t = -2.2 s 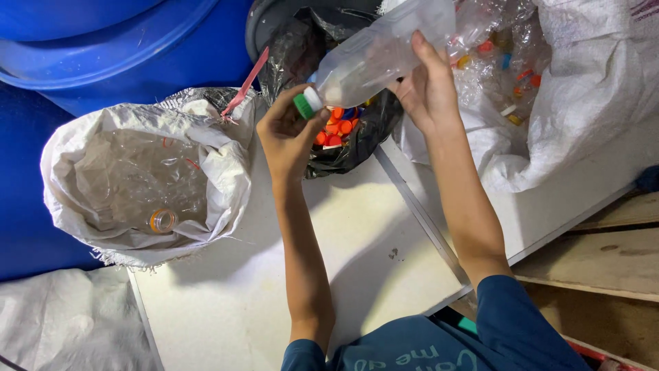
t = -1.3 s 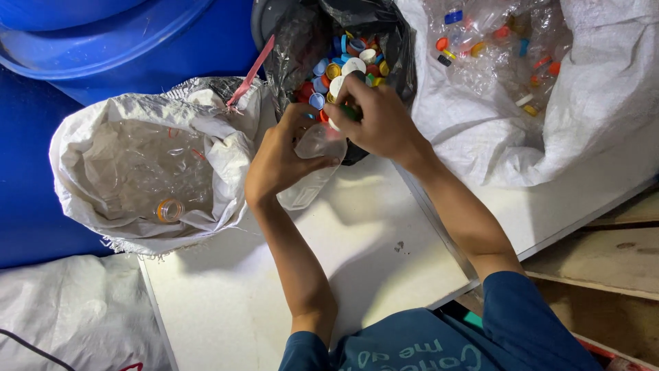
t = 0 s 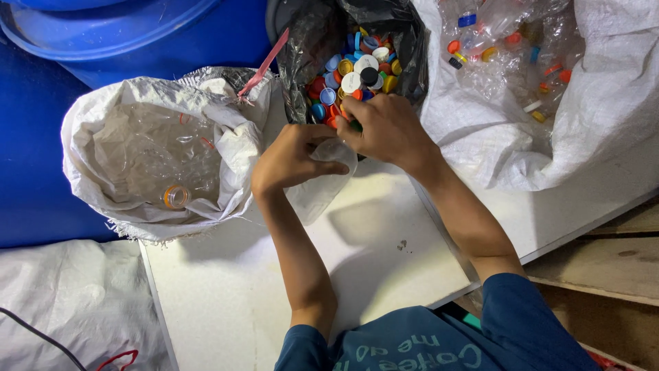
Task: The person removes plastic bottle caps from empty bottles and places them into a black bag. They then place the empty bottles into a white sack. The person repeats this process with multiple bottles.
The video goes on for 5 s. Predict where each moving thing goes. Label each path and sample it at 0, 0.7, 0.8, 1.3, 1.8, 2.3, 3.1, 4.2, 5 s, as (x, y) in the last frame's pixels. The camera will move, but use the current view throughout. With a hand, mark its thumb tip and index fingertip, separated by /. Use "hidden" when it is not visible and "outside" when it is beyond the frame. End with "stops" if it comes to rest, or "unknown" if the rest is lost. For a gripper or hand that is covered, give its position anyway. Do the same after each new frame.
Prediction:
clear plastic bottle with white neck: (321, 177) (346, 192) (356, 195) (340, 174) (361, 196) (325, 186) (327, 180) hidden (301, 175)
green bottle cap: (353, 125) (366, 147) (375, 151) (380, 113) (392, 137) (360, 142) (343, 153) (403, 56) (389, 69)
left hand: (342, 177)/(342, 141) (342, 179)/(365, 148) (345, 183)/(378, 152) (368, 159)/(359, 118) (366, 188)/(382, 146) (346, 184)/(348, 138) (322, 186)/(334, 142) (338, 102)/(341, 87) (372, 102)/(372, 78)
right hand: (341, 120)/(349, 115) (349, 148)/(374, 142) (361, 156)/(360, 148) (360, 110)/(377, 113) (381, 146)/(394, 132) (353, 157)/(350, 136) (347, 170)/(328, 151) (396, 74)/(397, 48) (390, 84)/(389, 64)

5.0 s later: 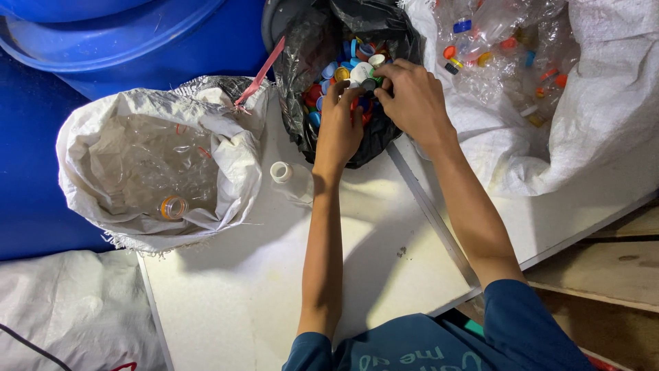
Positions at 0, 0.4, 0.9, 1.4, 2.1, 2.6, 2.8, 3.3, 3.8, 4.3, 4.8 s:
clear plastic bottle with white neck: (297, 185) (297, 185) (297, 185) (298, 143) (346, 151) (327, 156) (326, 155) (322, 158) (324, 183) (319, 179) (313, 170)
green bottle cap: (378, 77) (368, 77) (361, 71) stops
left hand: (361, 111)/(360, 87) (343, 95)/(345, 90) (240, 116)/(253, 102) (270, 137)/(255, 109) (332, 203)/(357, 157) (348, 200)/(350, 179) (348, 196)/(349, 180) (345, 192)/(344, 175) (314, 224)/(350, 211) (334, 217)/(339, 194) (336, 191)/(326, 180)
right hand: (377, 93)/(376, 74) (360, 97)/(372, 94) (296, 147)/(294, 129) (299, 150)/(293, 111) (358, 129)/(312, 93) (316, 137)/(294, 122) (313, 133)/(296, 125) (308, 129)/(299, 130) (324, 140)/(320, 157) (304, 148)/(304, 155) (296, 146)/(296, 147)

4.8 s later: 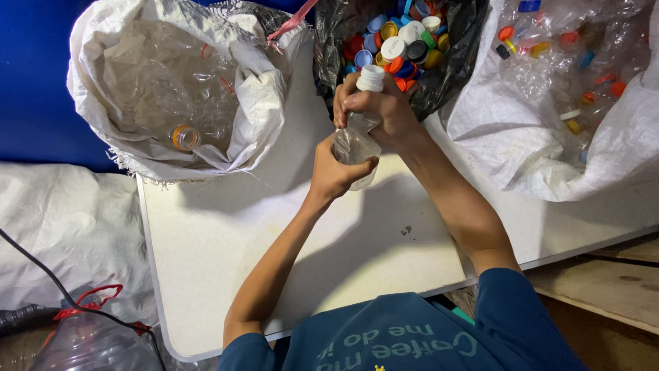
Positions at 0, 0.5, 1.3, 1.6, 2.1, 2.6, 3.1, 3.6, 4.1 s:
clear plastic bottle with white neck: (359, 134) (371, 126) (297, 100) (350, 122) (350, 150) (346, 148) (339, 141) (346, 150) (349, 143)
left hand: (374, 162)/(364, 149) (379, 172)/(371, 150) (261, 116)/(236, 86) (272, 191)/(318, 119) (341, 179)/(365, 166) (363, 180)/(356, 154) (366, 146)/(340, 130) (358, 145)/(351, 126) (363, 173)/(360, 140)
right hand: (353, 102)/(351, 104) (386, 94)/(364, 97) (329, 115)/(332, 46) (387, 69)/(371, 55) (360, 108)/(349, 104) (344, 113)/(341, 104) (340, 101)/(338, 96) (333, 116)/(336, 97) (353, 110)/(337, 95)

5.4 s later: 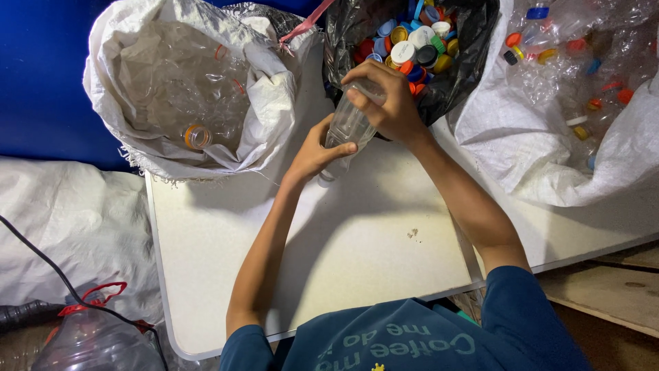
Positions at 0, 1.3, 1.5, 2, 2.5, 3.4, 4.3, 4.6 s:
clear plastic bottle with white neck: (348, 128) (338, 132) (336, 127) (340, 122) (363, 151) (365, 146) (351, 145) (349, 138)
left hand: (357, 148)/(348, 119) (351, 151)/(348, 139) (350, 144)/(346, 135) (350, 137)/(348, 130) (359, 167)/(382, 152) (374, 169)/(377, 153) (370, 171)/(361, 146) (363, 161)/(353, 158)
right hand: (351, 97)/(348, 86) (340, 128)/(335, 90) (337, 122)/(333, 86) (340, 117)/(338, 85) (413, 76)/(359, 98) (385, 71)/(352, 94) (352, 107)/(345, 102) (345, 98)/(339, 98)

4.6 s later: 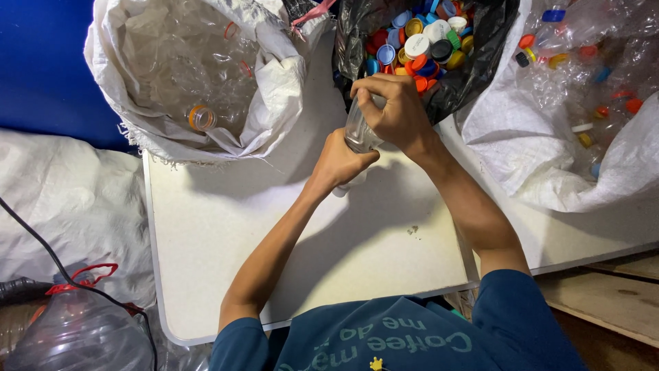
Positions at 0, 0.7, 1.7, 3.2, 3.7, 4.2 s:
clear plastic bottle with white neck: (360, 132) (371, 136) (271, 85) (120, 41) stops
white woven sack of uncapped bottles: (196, 74) (196, 74) (196, 74) (194, 72) (177, 73) (169, 85)
left hand: (373, 156)/(363, 153) (370, 150)/(381, 140) (146, 81)/(130, 85) (125, 92)/(92, 53) (138, 93)/(82, 55) (177, 58)/(104, 47)
right hand: (361, 91)/(355, 90) (369, 89)/(368, 77) (299, 126)/(309, 75) unknown

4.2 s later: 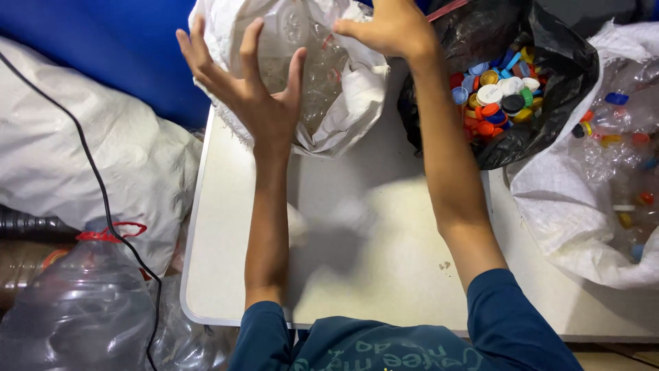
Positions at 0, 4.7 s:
white woven sack of uncapped bottles: (293, 72) (337, 66)
left hand: (307, 50)/(259, 24) (352, 93)/(338, 40)

